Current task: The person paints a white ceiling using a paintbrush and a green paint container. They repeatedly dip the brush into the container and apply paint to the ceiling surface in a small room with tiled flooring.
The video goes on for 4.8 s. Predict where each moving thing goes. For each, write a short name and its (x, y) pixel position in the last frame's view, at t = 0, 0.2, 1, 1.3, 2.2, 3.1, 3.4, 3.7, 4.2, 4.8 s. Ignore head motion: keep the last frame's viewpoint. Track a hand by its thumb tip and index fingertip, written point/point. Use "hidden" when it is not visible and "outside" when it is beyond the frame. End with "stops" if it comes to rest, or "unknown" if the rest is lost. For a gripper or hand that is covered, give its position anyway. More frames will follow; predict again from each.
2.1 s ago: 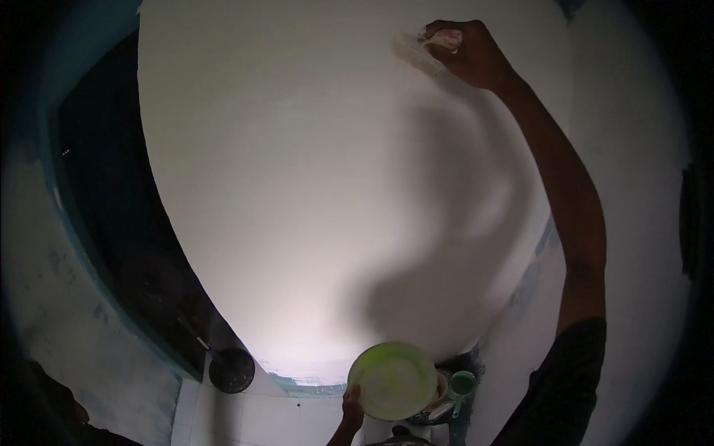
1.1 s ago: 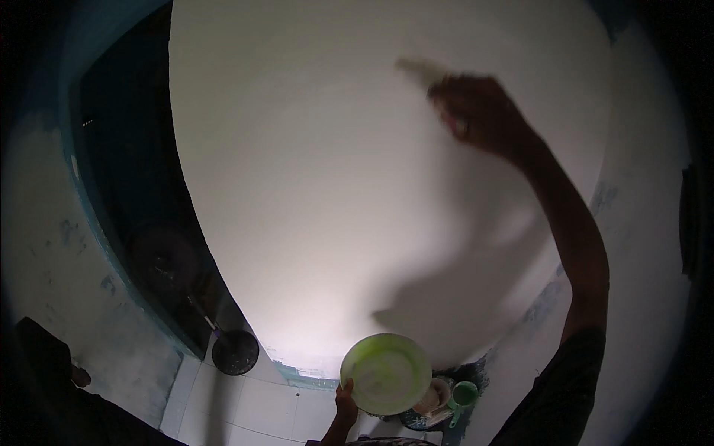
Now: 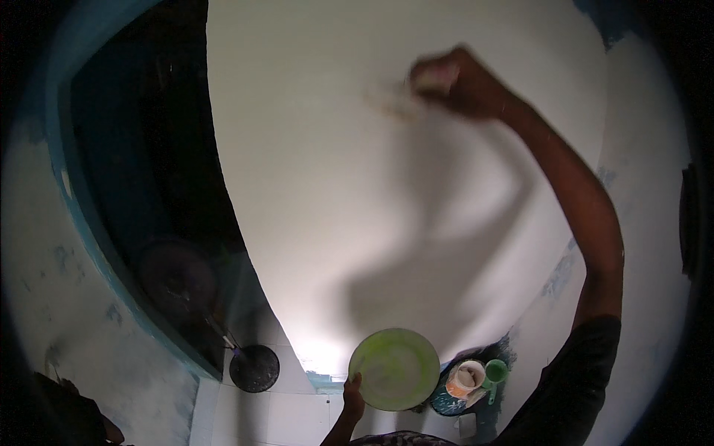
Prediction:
green plastic paint bowl: (394, 369) (395, 369) (380, 378) (385, 380) (392, 376) (431, 355) (445, 347) (451, 350) (455, 347) (435, 349)
paintbrush: (415, 87) outside (392, 55) (364, 172) (425, 136) (511, 159) (462, 256) (487, 231) (469, 278) (466, 337)
left hand: (358, 375)/(363, 369) (357, 373)/(362, 367) (342, 381)/(345, 376) (346, 385)/(350, 379) (353, 379)/(357, 374) unknown
right hand: (423, 93)/(419, 84) (441, 5)/outside (407, 78)/(397, 66) (379, 173)/(377, 169) (435, 148)/(430, 136) (508, 176)/(509, 168) (470, 281)/(468, 272) (492, 243)/(491, 239) (478, 288)/(478, 282) (463, 334)/(465, 332)

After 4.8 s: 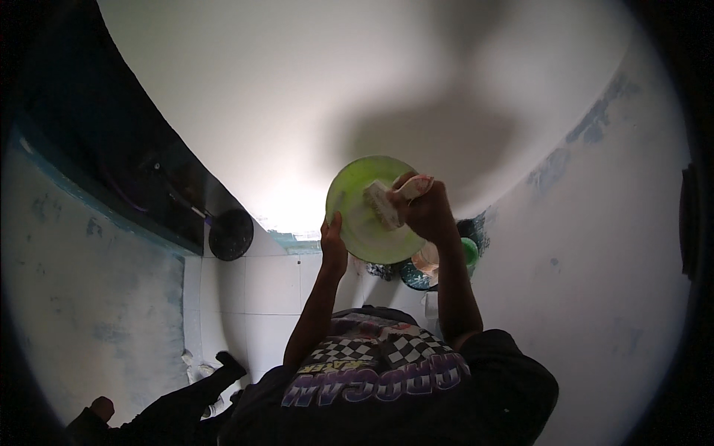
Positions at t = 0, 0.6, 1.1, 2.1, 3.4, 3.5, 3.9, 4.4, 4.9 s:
green plastic paint bowl: (374, 210) (354, 208) (347, 219) (350, 229) (352, 214) (350, 214) (350, 227) (347, 238) (325, 246)
paintbrush: (396, 197) (355, 234) (363, 216) (377, 197) (348, 77) (340, 122) outside (320, 106) (292, 111)
left hand: (334, 214)/(338, 208) (306, 218)/(315, 211) (303, 224)/(310, 218) (307, 231)/(311, 224) (307, 218)/(312, 213) (307, 218)/(313, 213) (309, 230)/(314, 224) (304, 239)/(314, 233) (285, 248)/(296, 243)
right hand: (391, 193)/(397, 190) (353, 241)/(354, 231) (357, 222)/(361, 212) (371, 192)/(378, 193) (353, 99)/(345, 87) (346, 132)/(337, 124) (346, 6)/outside (329, 112)/(312, 100) (297, 121)/(290, 112)

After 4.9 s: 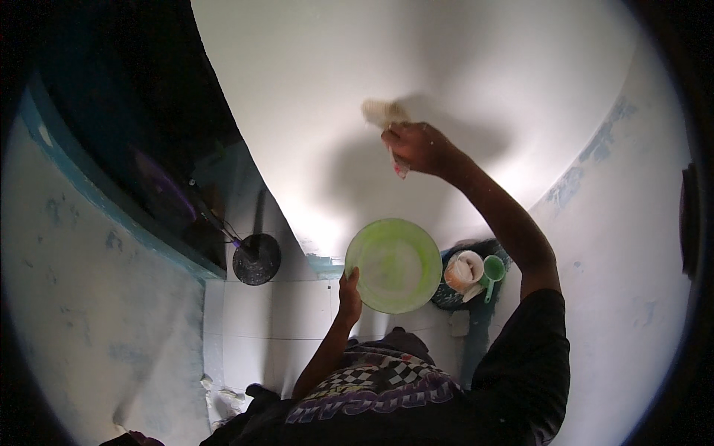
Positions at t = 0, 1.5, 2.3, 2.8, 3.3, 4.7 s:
green plastic paint bowl: (393, 265) (367, 255) (358, 252) (348, 253) (333, 256) (361, 258)
paintbrush: (392, 134) (346, 162) (324, 126) (310, 177) (296, 9) (402, 16)
left hand: (354, 268)/(360, 263) (327, 260)/(330, 255) (318, 258)/(321, 253) (309, 259)/(313, 254) (294, 263)/(297, 257) (321, 258)/(326, 252)
right hand: (396, 144)/(389, 135) (350, 160)/(348, 155) (334, 131)/(322, 121) (315, 190)/(312, 179) (294, 18)/(285, 3) (393, 33)/(380, 15)

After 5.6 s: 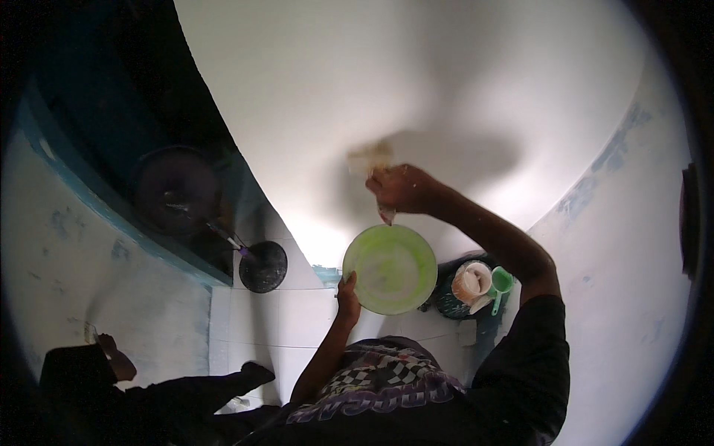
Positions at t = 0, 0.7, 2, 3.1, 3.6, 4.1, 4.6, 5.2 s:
green plastic paint bowl: (389, 270) (422, 282) (461, 263) (469, 261) (459, 262) (459, 256) (482, 266) (496, 278)
paintbrush: (378, 178) (424, 216) (480, 166) (553, 73) (467, 197) (527, 103) (609, 101) (548, 159)
left hand: (352, 272)/(358, 267) (384, 282)/(388, 277) (428, 263)/(428, 259) (437, 260)/(437, 257) (428, 262)/(427, 258) (427, 256)/(427, 254) (453, 273)/(451, 267) (468, 279)/(469, 273)
right hand: (382, 201)/(377, 188) (434, 224)/(430, 213) (481, 187)/(481, 176) (541, 80)/(545, 67) (479, 202)/(473, 196) (526, 124)/(523, 106) (601, 101)/(607, 98) (550, 179)/(548, 167)

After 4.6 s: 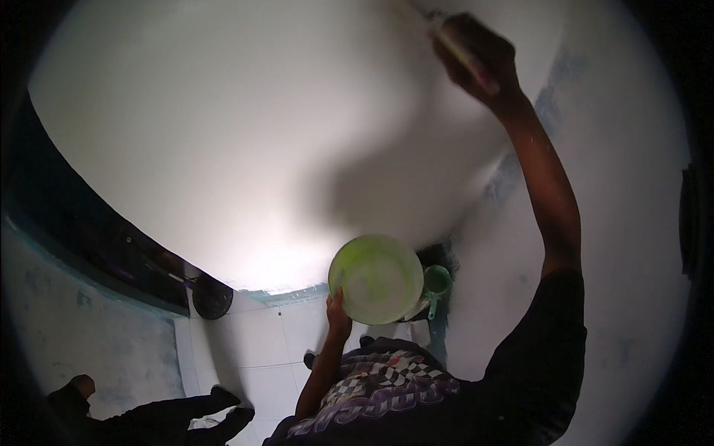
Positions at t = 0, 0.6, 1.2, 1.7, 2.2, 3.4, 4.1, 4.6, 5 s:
green plastic paint bowl: (376, 279) (389, 292) (415, 265) (434, 259) (446, 255) (440, 257) (404, 270) (368, 282) (353, 290)
paintbrush: (446, 37) (407, 149) (428, 167) (525, 71) (501, 149) (481, 152) (417, 110) outside (301, 133)
left hand: (338, 292)/(341, 285) (349, 298)/(357, 290) (384, 276)/(384, 267) (402, 265)/(406, 260) (417, 260)/(418, 256) (411, 264)/(412, 262) (372, 282)/(374, 278) (333, 296)/(338, 289) (317, 303)/(325, 296)
right hand: (434, 43)/(438, 34) (416, 172)/(408, 158) (437, 187)/(428, 175) (520, 80)/(528, 70) (507, 169)/(505, 150) (487, 162)/(486, 157) (426, 130)/(424, 119) outside (310, 136)/(305, 125)

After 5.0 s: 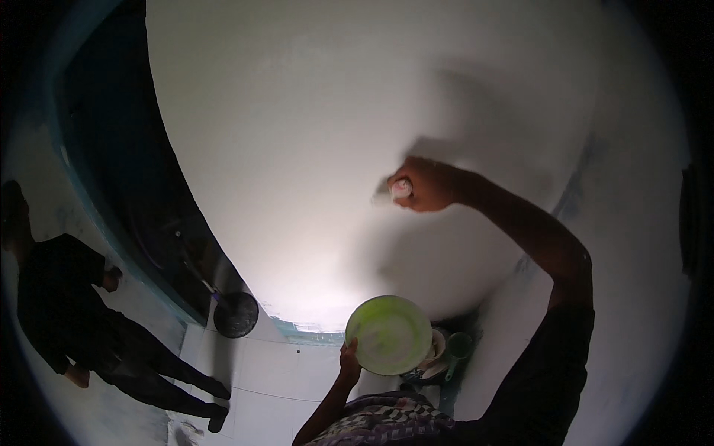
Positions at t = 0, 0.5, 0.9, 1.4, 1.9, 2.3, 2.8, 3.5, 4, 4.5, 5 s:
green plastic paint bowl: (388, 334) (380, 340) (380, 322) (361, 318) (325, 313) (313, 316) (305, 320) (296, 320) (301, 325) (321, 325) (364, 321)
paintbrush: (394, 190) (370, 112) (345, 16) (303, 166) (244, 66) (215, 26) (227, 189) (200, 197) (197, 43) (247, 81) (299, 99)
left hand: (353, 339)/(361, 335) (346, 343)/(353, 338) (346, 327)/(354, 324) (327, 319)/(336, 317) (292, 316)/(299, 311) (280, 317)/(288, 313) (271, 322)/(280, 319) (263, 323)/(271, 319) (271, 324)/(277, 320) (288, 320)/(297, 318) (330, 318)/(336, 315)
right hand: (401, 193)/(397, 184) (377, 138)/(374, 128) (341, 22)/(345, 13) (305, 163)/(302, 160) (251, 92)/(245, 84) (211, 24)/(217, 15) (229, 190)/(234, 186) (200, 195)/(200, 187) (203, 67)/(198, 57) (248, 89)/(253, 78) (316, 110)/(310, 103)

